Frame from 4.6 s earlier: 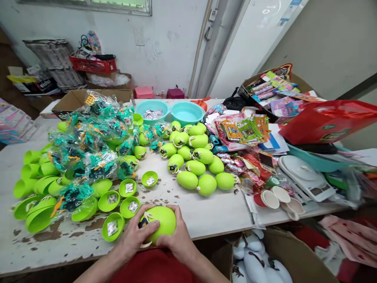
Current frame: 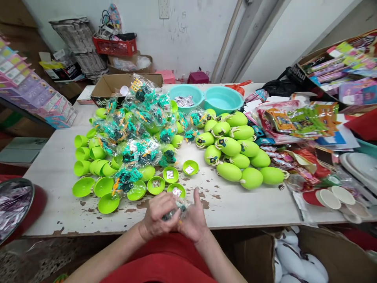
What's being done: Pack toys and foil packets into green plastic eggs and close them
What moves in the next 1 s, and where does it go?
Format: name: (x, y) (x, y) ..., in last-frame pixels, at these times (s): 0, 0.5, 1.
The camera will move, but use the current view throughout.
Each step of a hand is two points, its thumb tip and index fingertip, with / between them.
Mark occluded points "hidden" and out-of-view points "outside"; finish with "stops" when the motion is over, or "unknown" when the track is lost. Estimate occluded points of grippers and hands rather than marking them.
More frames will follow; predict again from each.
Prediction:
teal toy in clear plastic bag: (176, 211) (194, 205) (209, 200)
left hand: (180, 210)/(180, 216) (225, 260)/(207, 235) (221, 193)/(219, 199)

